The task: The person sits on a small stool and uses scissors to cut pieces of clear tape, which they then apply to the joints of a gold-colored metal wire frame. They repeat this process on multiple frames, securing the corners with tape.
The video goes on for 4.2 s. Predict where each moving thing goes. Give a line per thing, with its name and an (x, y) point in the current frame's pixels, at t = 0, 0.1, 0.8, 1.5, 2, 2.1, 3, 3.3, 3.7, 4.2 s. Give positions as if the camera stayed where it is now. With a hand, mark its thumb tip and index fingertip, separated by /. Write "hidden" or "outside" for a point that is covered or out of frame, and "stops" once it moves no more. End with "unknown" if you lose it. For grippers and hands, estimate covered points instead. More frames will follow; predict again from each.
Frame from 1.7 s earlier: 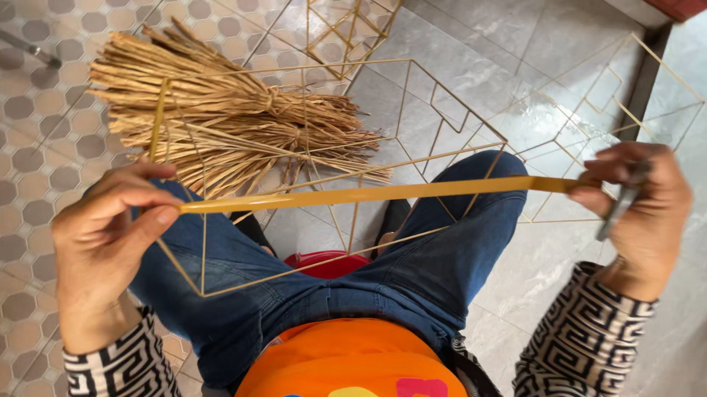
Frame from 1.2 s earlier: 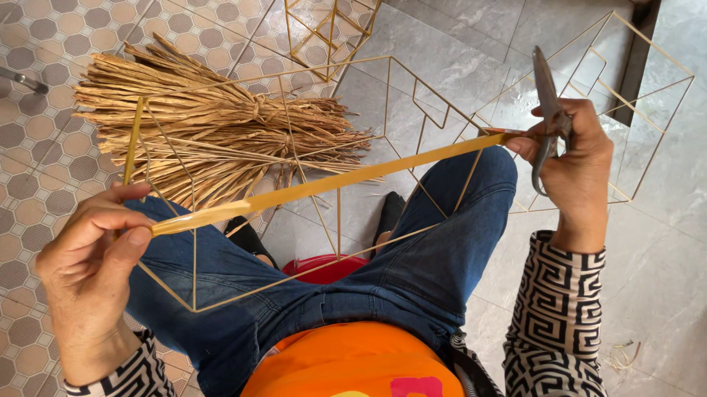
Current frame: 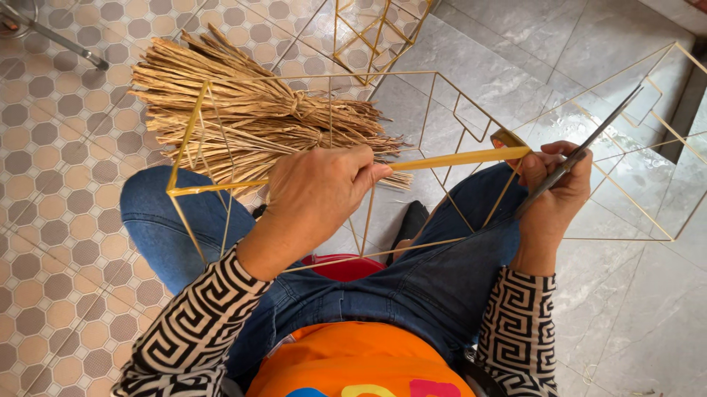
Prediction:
gold wire box frame: (348, 165) (346, 166) (310, 146) (313, 146) (312, 148) (311, 147) (331, 175) (344, 175) (368, 211) (372, 214)
roll of yellow tape: (510, 143) (510, 143) (503, 140) (514, 161) (512, 161) (512, 162) (574, 222) (564, 224) (351, 241) (387, 309)
metal scissors: (574, 157) (575, 158) (542, 162) (645, 147) (621, 145) (619, 147) (627, 159) stops
left hand: (388, 170)/(364, 173) (401, 171)/(381, 160) (500, 160)/(495, 153) (507, 171)/(493, 167) (505, 173)/(489, 169) (500, 172)/(490, 168) (560, 230)/(533, 216) (542, 259)/(502, 242) (296, 205)/(296, 205) (294, 284)/(297, 255)
right hand: (528, 152)/(546, 151) (526, 153)/(545, 149) (503, 164)/(521, 153) (612, 154)/(655, 139) (602, 156)/(636, 145) (598, 157)/(635, 150) (581, 243)/(560, 230) (563, 229)/(557, 220) (361, 250)/(403, 240) outside/(422, 329)

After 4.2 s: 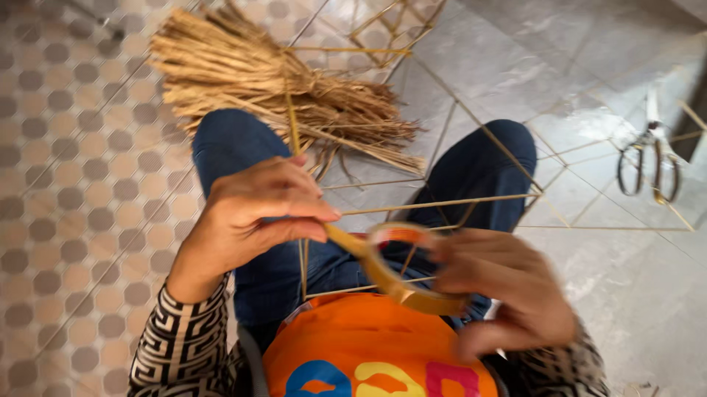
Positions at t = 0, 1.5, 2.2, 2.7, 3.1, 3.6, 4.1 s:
gold wire box frame: (403, 176) (393, 166) (390, 159) (399, 161) (379, 164) (335, 223) (376, 176)
roll of yellow tape: (414, 268) hidden (524, 183) (539, 202) (524, 226) (420, 253) (214, 198)
left hand: (322, 242)/(327, 212) (345, 223)/(337, 209) (469, 215)/(475, 189) (513, 209)/(511, 177) (514, 214)/(492, 204) (390, 247)/(338, 240) (233, 159)/(236, 153)
right hand: (467, 362)/(448, 289) (496, 207)/(502, 188) (513, 195)/(512, 181) (525, 200)/(520, 188) (508, 215)/(504, 200) (432, 224)/(436, 203) (298, 202)/(322, 178)

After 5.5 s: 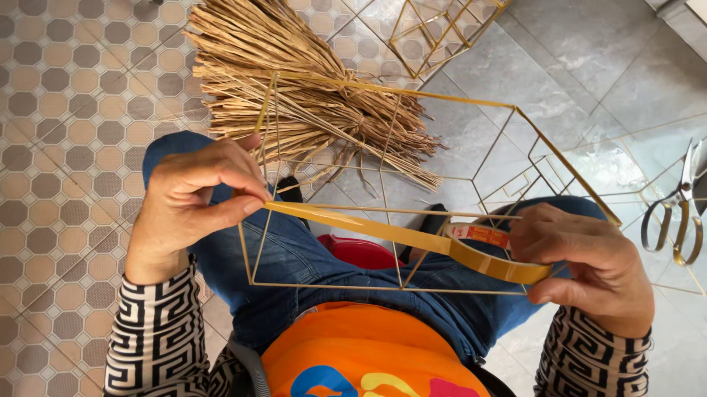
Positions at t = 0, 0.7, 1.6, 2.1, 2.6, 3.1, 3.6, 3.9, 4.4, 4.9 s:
gold wire box frame: (414, 187) (401, 185) (411, 184) (403, 177) (405, 180) (386, 177) (512, 162) (477, 110) (474, 108) (474, 120)
roll of yellow tape: (497, 251) (663, 219) (659, 212) (659, 212) (658, 216) (619, 251) outside (513, 251) (548, 313) (693, 240)
left hand: (263, 206)/(259, 196) (242, 202)/(233, 203) (273, 206)/(275, 198) (383, 200)/(372, 200) (427, 222)/(441, 186) (577, 232)/(577, 200) (602, 187)/(588, 185) (397, 178)/(386, 199) (410, 204)/(406, 192) (391, 206)/(376, 200)
right hand: (534, 307)/(524, 272) (652, 242)/(674, 247) (540, 209)/(540, 196) (401, 205)/(415, 196) (596, 215)/(617, 190) (546, 247)/(563, 232) (628, 212)/(653, 212) (494, 223)/(500, 203) (572, 273)/(582, 226) (663, 237)/(688, 234)

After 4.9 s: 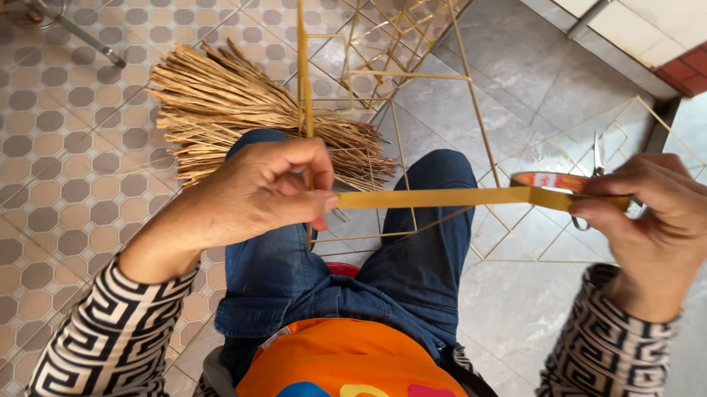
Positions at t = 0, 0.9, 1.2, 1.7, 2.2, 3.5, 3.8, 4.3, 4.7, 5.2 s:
gold wire box frame: (387, 121) (378, 120) (383, 115) (390, 114) (342, 114) (340, 150) (366, 158) (366, 148) (362, 141) (345, 142)
roll of yellow tape: (569, 192) (477, 159) (471, 152) (475, 187) hidden (274, 191) (282, 193) (289, 164) (219, 158) (512, 187)
left hand: (330, 203)/(317, 200) (348, 203)/(320, 195) (339, 196)/(325, 172) (440, 194)/(441, 176) (455, 190)/(431, 170) (190, 180)/(191, 196) (202, 187)/(197, 195) (245, 191)/(212, 185) (243, 184)/(219, 185) (215, 188)/(206, 187)
right hand: (572, 204)/(593, 199) (441, 197)/(459, 178) (428, 188)/(450, 172) (465, 204)/(500, 181) (422, 206)/(424, 198) (293, 210)/(290, 190) (293, 208)/(292, 194) (308, 180)/(323, 166) (276, 177)/(272, 142) (544, 206)/(537, 185)

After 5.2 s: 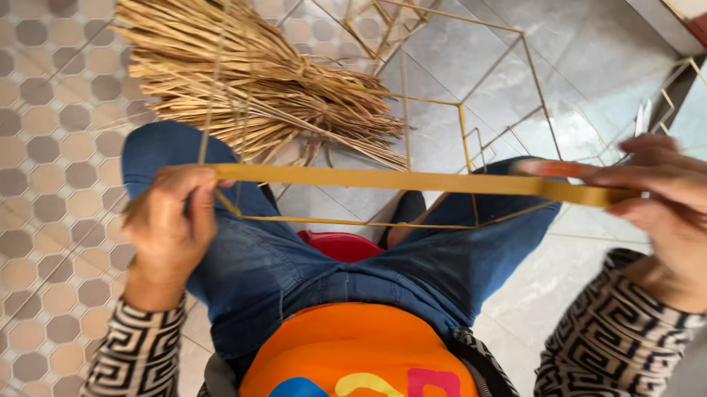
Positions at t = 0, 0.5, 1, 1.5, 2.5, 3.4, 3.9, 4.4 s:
gold wire box frame: (370, 116) (374, 126) (381, 123) (389, 126) (388, 122) (386, 120) (365, 106) (390, 177)
roll of yellow tape: (574, 183) (606, 199) (582, 186) (580, 211) (580, 211) (571, 200) (568, 195) (654, 272)
left hand: (213, 171)/(202, 172) (190, 175)/(171, 175) (200, 175)/(179, 170) (228, 160)/(213, 156) (315, 170)/(284, 166) (460, 183)/(450, 176) (546, 190)/(542, 177) (610, 278)/(579, 252)
right hand: (609, 207)/(597, 178) (598, 206)/(612, 197) (571, 195)/(581, 186) (458, 187)/(457, 168) (434, 178)/(441, 171) (527, 173)/(526, 168) (526, 209)/(550, 200) (654, 281)/(619, 258)

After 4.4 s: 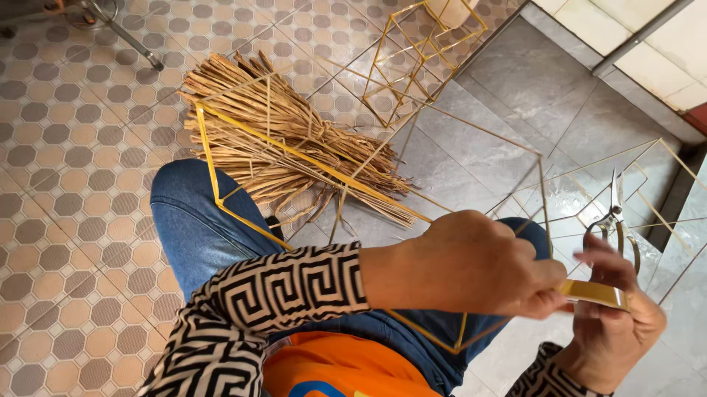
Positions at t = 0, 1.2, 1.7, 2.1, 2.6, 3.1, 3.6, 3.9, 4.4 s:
gold wire box frame: (370, 204) (365, 199) (382, 199) (384, 199) (369, 196) (374, 194) (375, 192) (375, 197) (372, 207)
roll of yellow tape: (593, 297) (435, 307) (559, 274) (535, 254) (445, 249) (468, 253) (489, 257) (502, 260) hidden
left hand: (555, 301)/(529, 277) (308, 273)/(315, 244) (292, 257)/(288, 248) (288, 248)/(285, 244) (307, 270)/(313, 249) (380, 259)/(372, 250) (372, 271)/(371, 256) (370, 273)/(359, 263) (340, 269)/(319, 267)
right hand: (604, 313)/(579, 295) (463, 383)/(466, 335) (540, 301)/(578, 302) (517, 273)/(548, 272) (454, 257)/(451, 241) (410, 257)/(410, 241) (424, 266)/(420, 246) (402, 275)/(400, 253) (423, 270)/(423, 250)

